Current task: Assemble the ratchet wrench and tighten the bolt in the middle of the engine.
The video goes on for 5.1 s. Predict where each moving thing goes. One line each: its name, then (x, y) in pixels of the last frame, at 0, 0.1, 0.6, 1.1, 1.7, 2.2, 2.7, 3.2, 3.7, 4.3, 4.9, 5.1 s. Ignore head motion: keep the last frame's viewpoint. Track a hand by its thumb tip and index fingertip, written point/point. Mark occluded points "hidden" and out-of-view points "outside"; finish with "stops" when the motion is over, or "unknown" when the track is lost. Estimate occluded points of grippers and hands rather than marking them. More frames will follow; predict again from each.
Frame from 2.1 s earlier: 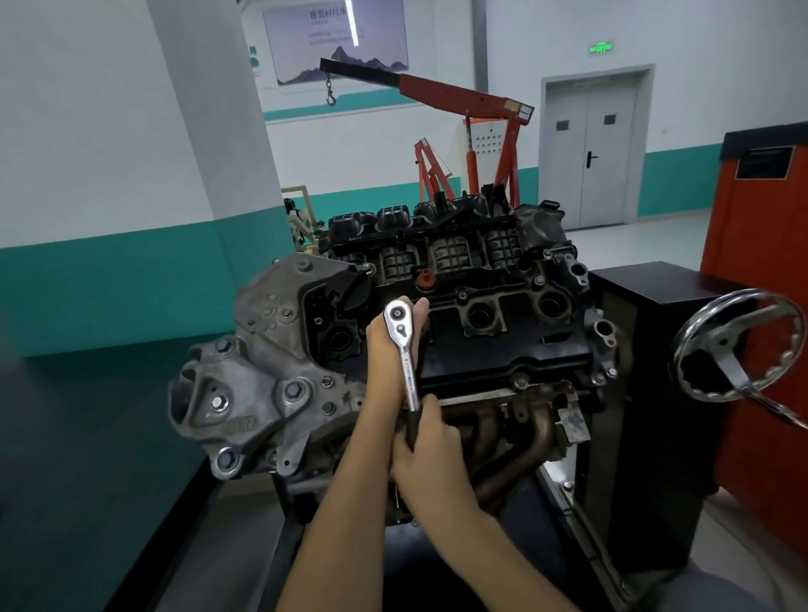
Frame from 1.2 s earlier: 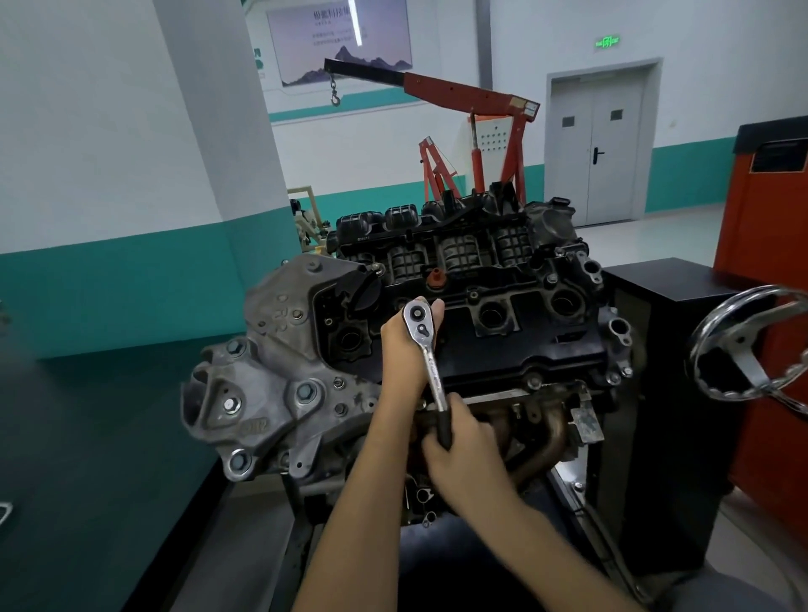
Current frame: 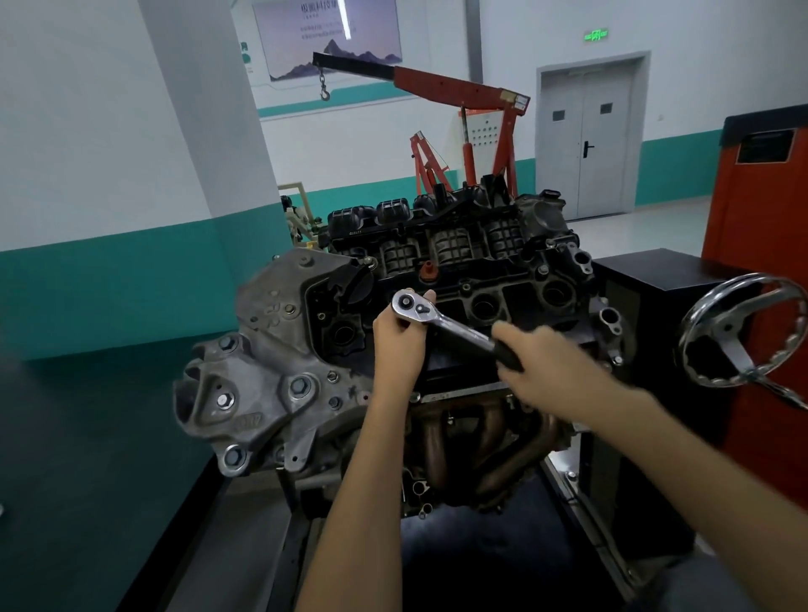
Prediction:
chrome ratchet wrench with black grip: (460, 331) (448, 356) (465, 312) (422, 362) (415, 364) (462, 326) (453, 351) (425, 365) (466, 306) (467, 335) (420, 360) (470, 325)
left hand: (431, 298)/(423, 322) (437, 295)/(418, 324) (427, 303)/(441, 312) (431, 297)/(408, 321) (433, 295)/(413, 327) (432, 306)/(436, 322) (438, 300)/(420, 326) (437, 296)/(418, 325) (431, 307)/(432, 320) (440, 296)/(431, 320) (431, 295)/(415, 326) (437, 299)/(431, 321)
right hand: (492, 362)/(494, 349) (458, 407)/(469, 402) (510, 325)/(493, 306) (423, 422)/(424, 401) (407, 424)/(412, 397) (505, 350)/(494, 324) (475, 404)/(463, 374) (416, 429)/(421, 411) (511, 311)/(494, 296) (499, 377)/(482, 353) (421, 423)/(421, 402) (512, 358)/(497, 342)

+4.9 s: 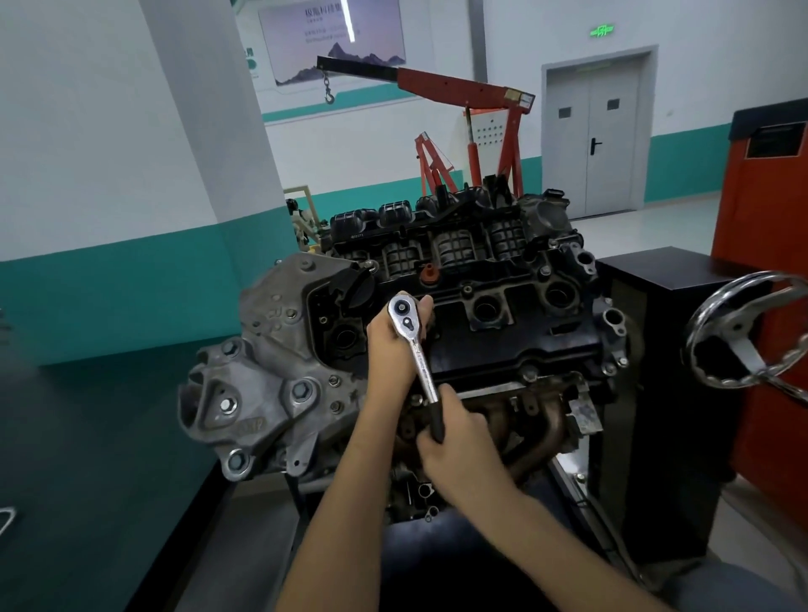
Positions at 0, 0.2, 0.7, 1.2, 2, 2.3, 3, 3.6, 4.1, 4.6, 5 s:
chrome ratchet wrench with black grip: (420, 363) (470, 327) (421, 367) (457, 329) (466, 328) (423, 366) (419, 367) (462, 346) (473, 331) (419, 368) (460, 314)
left hand: (431, 298)/(415, 329) (437, 302)/(430, 325) (432, 297)/(415, 328) (425, 296)/(410, 330) (432, 303)/(424, 328) (435, 297)/(413, 324) (435, 297)/(406, 320) (438, 300)/(417, 327) (440, 303)/(425, 325) (435, 301)/(410, 322) (426, 308)/(439, 305)
right hand: (422, 427)/(422, 406) (513, 361)/(497, 344) (410, 431)/(414, 427) (501, 359)/(496, 344) (509, 356)/(503, 341) (417, 435)/(416, 414) (414, 432)/(417, 418) (495, 391)/(490, 373) (514, 370)/(496, 351) (413, 434)/(413, 412) (511, 325)/(491, 310)

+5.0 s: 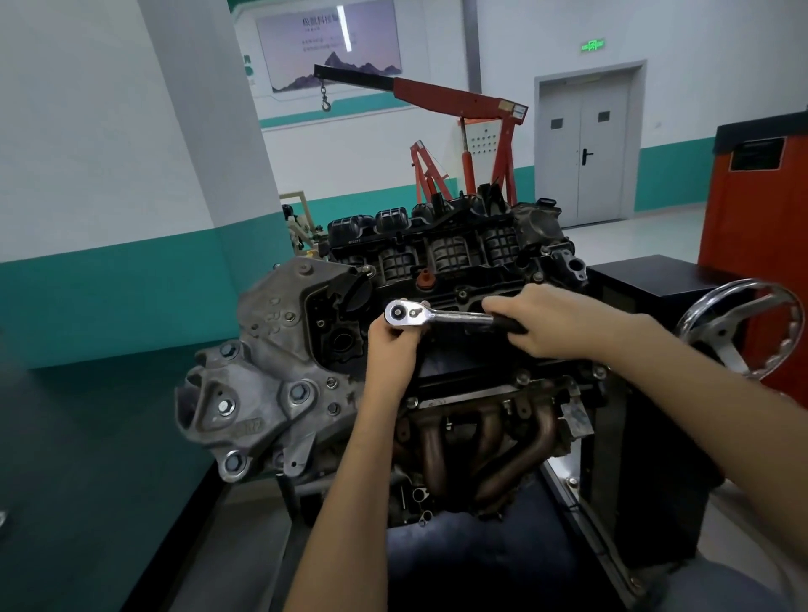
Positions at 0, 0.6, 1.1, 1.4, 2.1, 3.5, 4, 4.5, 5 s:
chrome ratchet wrench with black grip: (456, 318) (469, 331) (414, 370) (464, 317) (449, 356) (416, 368) (462, 340) (468, 341) (421, 369)
left hand: (423, 312)/(436, 309) (437, 308)/(438, 326) (426, 303)/(418, 333) (435, 318)/(437, 324) (434, 306)/(416, 332) (428, 300)/(411, 330) (427, 311)/(422, 332) (435, 308)/(431, 328) (428, 306)/(416, 332)
right hand: (505, 328)/(486, 314) (508, 369)/(488, 340) (409, 434)/(412, 412) (510, 336)/(487, 318) (473, 406)/(462, 381) (413, 433)/(414, 411) (498, 378)/(491, 358) (502, 385)/(487, 364) (415, 437)/(414, 415)

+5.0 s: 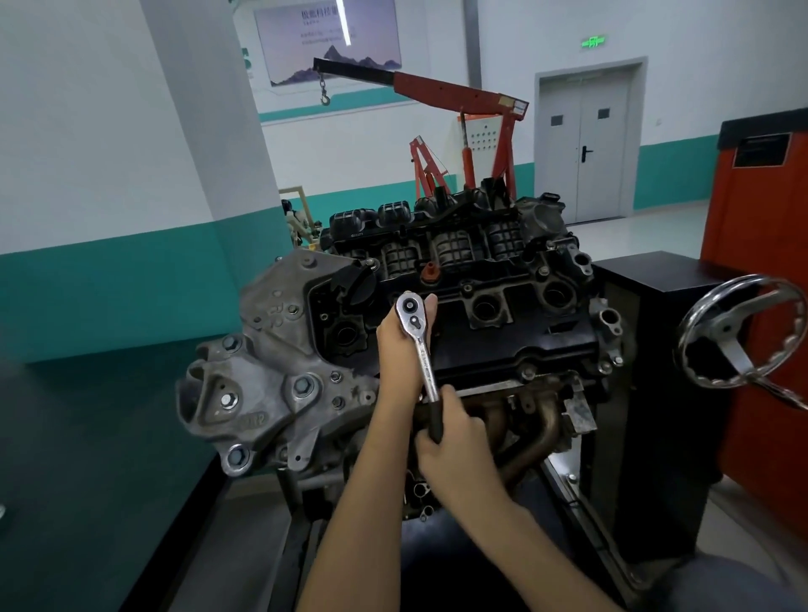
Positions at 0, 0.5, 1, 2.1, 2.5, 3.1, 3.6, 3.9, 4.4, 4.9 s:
chrome ratchet wrench with black grip: (425, 363) (472, 312) (444, 359) (462, 318) (433, 356) (422, 364) (462, 328) (420, 362) (460, 347) (476, 321)
left hand: (433, 299)/(421, 326) (435, 308)/(443, 313) (439, 303)/(430, 323) (426, 303)/(432, 313) (435, 295)/(419, 321) (436, 295)/(417, 321) (428, 305)/(430, 318) (434, 297)/(411, 321) (437, 304)/(427, 325) (437, 305)/(450, 312)
right hand: (420, 431)/(419, 409) (518, 336)/(504, 326) (452, 423)/(444, 404) (509, 344)/(492, 327) (443, 423)/(438, 403) (412, 432)/(413, 413) (504, 358)/(499, 337) (418, 427)/(418, 403) (491, 396)/(488, 375) (520, 347)/(500, 323)

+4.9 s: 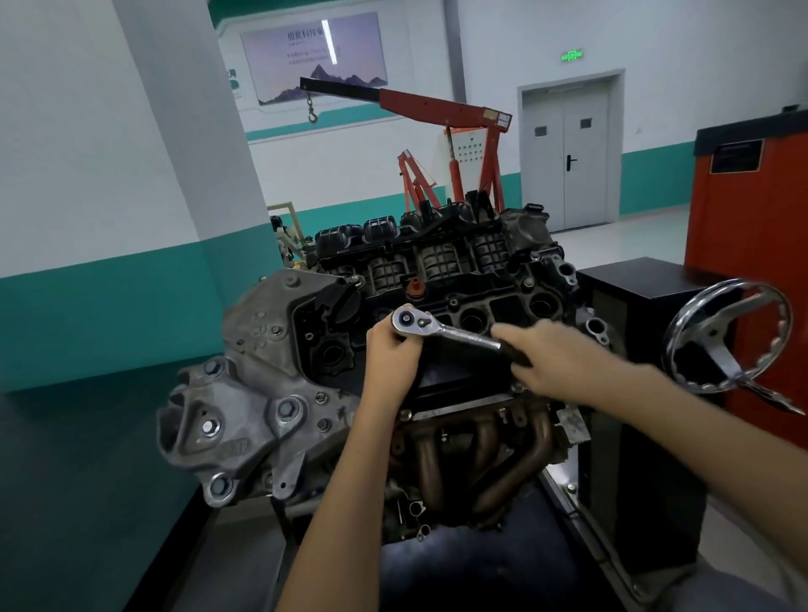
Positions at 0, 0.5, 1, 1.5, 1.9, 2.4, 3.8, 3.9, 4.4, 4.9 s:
chrome ratchet wrench with black grip: (462, 336) (410, 382) (449, 355) (457, 348) (422, 380) (450, 332) (453, 320) (445, 317) (423, 377) (429, 370)
left hand: (423, 321)/(436, 328) (422, 315)/(404, 340) (418, 323)/(421, 342) (436, 311)/(435, 335) (424, 307)/(411, 332) (418, 317)/(412, 341) (414, 320)/(423, 332) (408, 320)/(418, 334) (420, 313)/(399, 338) (415, 309)/(397, 335)
right hand: (507, 361)/(487, 337) (408, 451)/(406, 423) (485, 399)/(480, 376) (497, 389)/(475, 370) (423, 448)/(422, 408) (499, 346)/(483, 323) (502, 324)/(481, 305) (495, 317)/(476, 296) (440, 443)/(434, 419) (451, 429)/(452, 405)

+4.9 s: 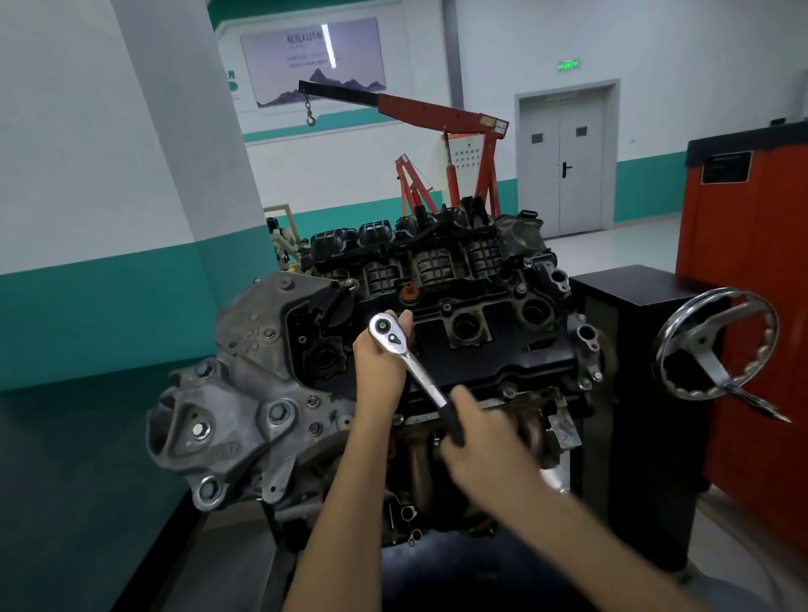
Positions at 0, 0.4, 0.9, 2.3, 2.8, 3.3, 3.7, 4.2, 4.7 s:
chrome ratchet wrench with black grip: (422, 375) (451, 351) (405, 388) (436, 373) (452, 334) (406, 382) (448, 335) (444, 363) (400, 388)
left hand: (409, 314)/(390, 339) (419, 322)/(410, 346) (414, 315)/(391, 340) (417, 320)/(403, 346) (409, 329)/(424, 327) (412, 319)/(402, 349) (412, 323)/(418, 333) (419, 318)/(405, 344) (415, 316)/(394, 345)
right hand: (442, 433)/(444, 410) (493, 388)/(473, 362) (399, 455)/(403, 417) (459, 429)/(460, 406) (501, 357)/(480, 339) (416, 451)/(412, 414) (497, 354)/(479, 334) (474, 413)/(455, 378) (392, 456)/(401, 414)

